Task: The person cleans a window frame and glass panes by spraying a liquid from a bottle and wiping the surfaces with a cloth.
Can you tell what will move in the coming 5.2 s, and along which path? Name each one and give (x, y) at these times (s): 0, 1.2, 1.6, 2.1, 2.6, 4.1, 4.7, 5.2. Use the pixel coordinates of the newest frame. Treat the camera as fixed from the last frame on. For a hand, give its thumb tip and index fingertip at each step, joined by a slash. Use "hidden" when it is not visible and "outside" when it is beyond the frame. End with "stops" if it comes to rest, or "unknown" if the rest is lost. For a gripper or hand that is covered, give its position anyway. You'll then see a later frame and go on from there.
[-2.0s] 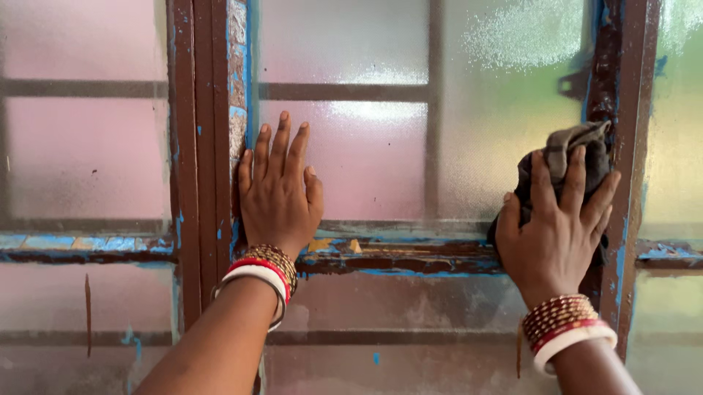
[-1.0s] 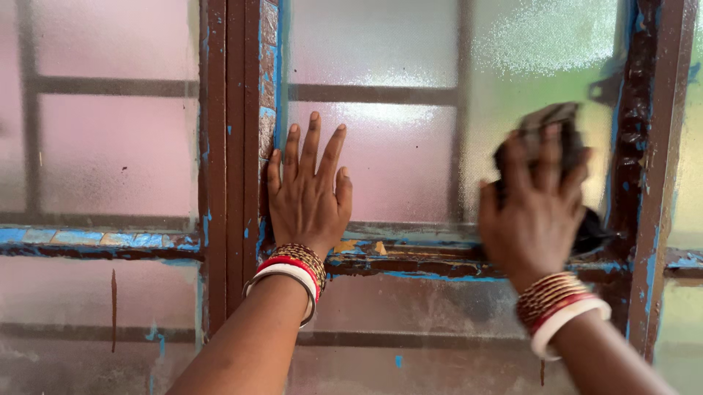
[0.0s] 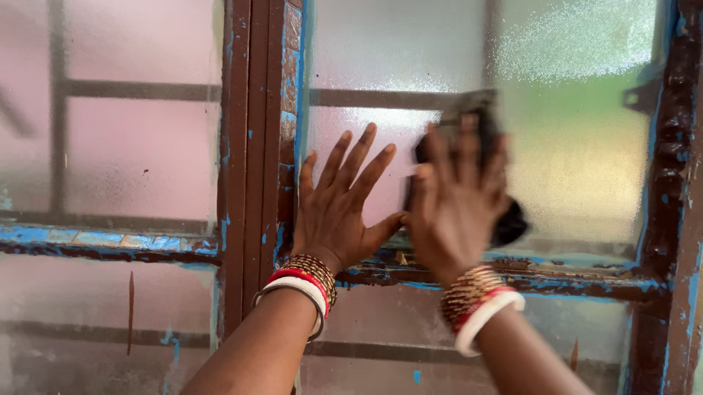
dark grey checked cloth: (466, 167) (418, 159) (387, 115) (331, 169) (444, 192) (461, 148) (339, 145) (461, 141)
left hand: (405, 212)/(389, 145) (462, 188)/(426, 119) (427, 147)/(427, 104) (391, 187)/(372, 162) (472, 219)/(485, 189) (479, 180)/(487, 120) (382, 167)/(372, 113) (502, 178)/(492, 111)
right hand: (422, 165)/(435, 123) (542, 173)/(546, 130) (547, 175)/(546, 136) (551, 178)/(547, 139) (554, 178)/(548, 142) (561, 182)/(551, 153) (560, 181)/(552, 153) (546, 171)/(557, 136)

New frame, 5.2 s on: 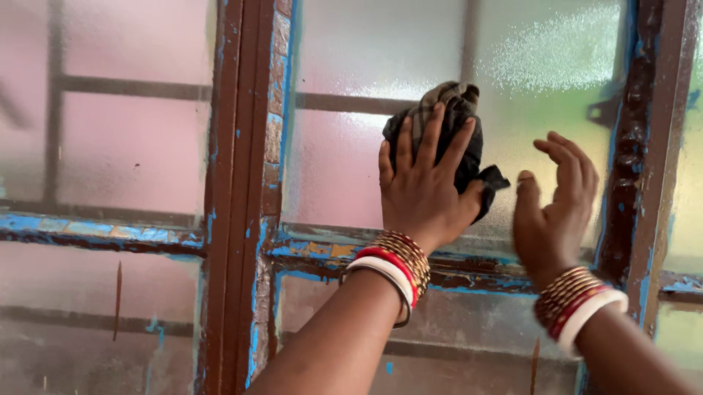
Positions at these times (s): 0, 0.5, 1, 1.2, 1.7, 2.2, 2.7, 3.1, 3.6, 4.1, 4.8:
dark grey checked cloth: (439, 148) (417, 127) (522, 133) (528, 145) (504, 104) (492, 182) (532, 180) (438, 174) (483, 82) (416, 144) (566, 154)
left hand: (477, 184)/(468, 121) (346, 141)/(354, 108) (343, 163)/(346, 120) (342, 163)/(346, 120) (341, 164)/(345, 121) (340, 166)/(341, 122) (337, 172)/(339, 125) (335, 175)/(334, 126) (337, 177)/(336, 131) (337, 179)/(334, 130) (341, 185)/(335, 139)
right hand: (517, 179)/(528, 147) (424, 143)/(435, 84) (529, 149)/(505, 103) (506, 170)/(512, 117) (459, 139)/(479, 87) (455, 216)/(478, 164) (486, 209)/(503, 160) (404, 201)/(416, 155) (448, 105)/(459, 66) (386, 171)/(395, 128) (518, 157)/(553, 122)

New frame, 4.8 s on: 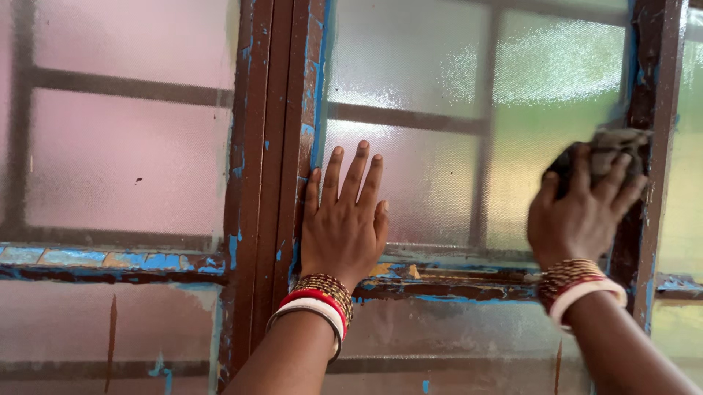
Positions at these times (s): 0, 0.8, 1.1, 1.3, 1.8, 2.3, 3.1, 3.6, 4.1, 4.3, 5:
dark grey checked cloth: (593, 173) (557, 191) (521, 193) (490, 192) (495, 138) (494, 181) (487, 169) (398, 141) (604, 180) (557, 190) (597, 114)
left hand: (383, 203)/(378, 156) (375, 221)/(369, 174) (374, 233)/(370, 182) (375, 236)/(371, 186) (364, 214)/(370, 174) (364, 217)/(369, 175) (363, 216)/(365, 173) (359, 217)/(353, 176) (360, 216)/(355, 165) (363, 215)/(354, 157) (386, 146)/(381, 91)
right hand: (547, 174)/(578, 143) (520, 208)/(535, 169) (490, 204)/(519, 167) (458, 222)/(468, 177) (456, 159)/(473, 116) (458, 208)/(463, 163) (451, 198)/(450, 154) (375, 178)/(369, 137) (554, 185)/(582, 155) (514, 197)/(543, 164) (554, 126)/(581, 96)

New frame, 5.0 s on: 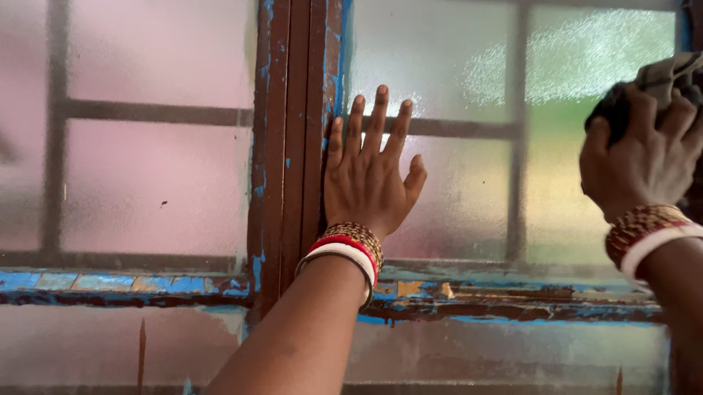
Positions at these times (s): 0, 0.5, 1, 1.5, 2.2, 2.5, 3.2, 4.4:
dark grey checked cloth: (650, 112) (504, 121) (666, 174) (664, 181) (510, 118) (537, 178) (479, 157) (412, 139)
left hand: (413, 158)/(406, 101) (412, 160)/(408, 106) (414, 161)/(408, 107) (406, 163)/(400, 112) (402, 160)/(401, 117) (401, 162)/(402, 120) (400, 163)/(401, 122) (491, 146)/(438, 121)
right hand: (599, 127)/(629, 93) (471, 157)/(470, 115) (623, 208)/(639, 160) (619, 215)/(630, 169) (475, 150)/(486, 102) (510, 216)/(506, 171) (460, 193)/(452, 153) (528, 180)/(526, 133)

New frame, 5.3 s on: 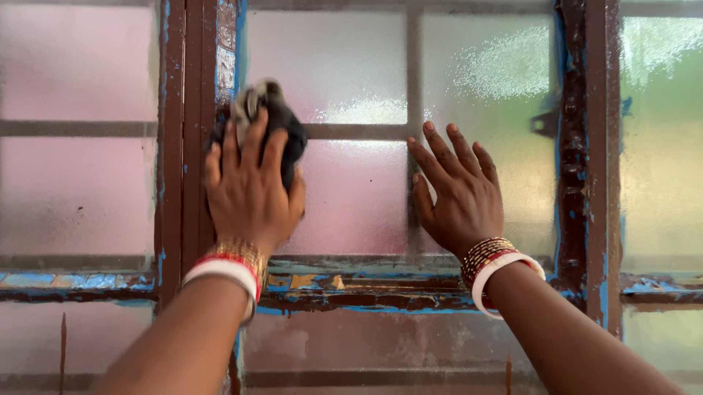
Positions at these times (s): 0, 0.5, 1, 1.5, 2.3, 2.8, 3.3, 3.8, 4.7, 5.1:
dark grey checked cloth: (259, 137) (374, 155) (253, 175) (399, 178) (344, 164) (380, 150) (476, 103) (399, 182) (516, 171) (349, 143)
left hand: (296, 171)/(280, 133) (417, 172)/(405, 137) (290, 210)/(276, 177) (434, 209)/(429, 169) (382, 203)/(361, 164) (386, 149)/(394, 140) (310, 198)/(310, 166) (320, 199)/(308, 162) (310, 176)/(283, 136) (296, 173)/(287, 131)
right hand: (420, 176)/(413, 140) (426, 174)/(425, 144) (429, 172)/(429, 145) (450, 162)/(445, 144) (436, 168)/(439, 157) (345, 220)/(374, 154) (427, 127)/(469, 77) (365, 223)/(390, 170) (469, 200)/(489, 139) (317, 172)/(315, 122)

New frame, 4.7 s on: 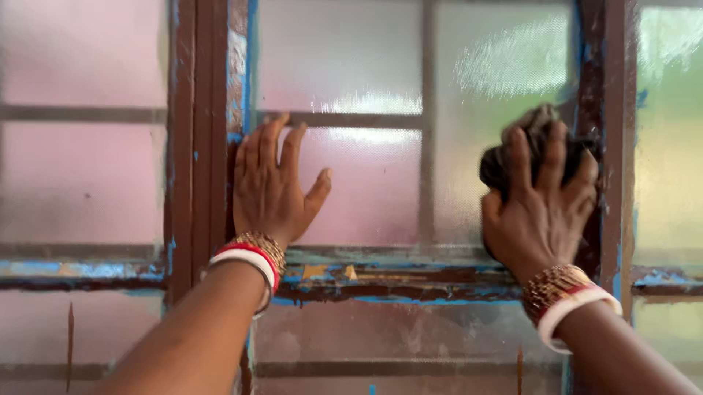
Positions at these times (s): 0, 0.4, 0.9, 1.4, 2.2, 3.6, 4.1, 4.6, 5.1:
dark grey checked cloth: (538, 165) (369, 135) (551, 149) (463, 131) (369, 165) (396, 185) (532, 185) (363, 137) (545, 169)
left hand: (328, 169)/(300, 127) (314, 165)/(305, 122) (314, 167)/(306, 122) (311, 169)/(305, 126) (309, 168)/(304, 128) (299, 172)/(303, 130) stops
right hand: (489, 194)/(512, 132) (336, 164)/(335, 113) (514, 155)/(539, 107) (429, 150)/(440, 98) (339, 197)/(355, 143) (369, 221)/(367, 167) (482, 186)/(525, 143) (340, 162)/(341, 109) (502, 179)/(535, 130)

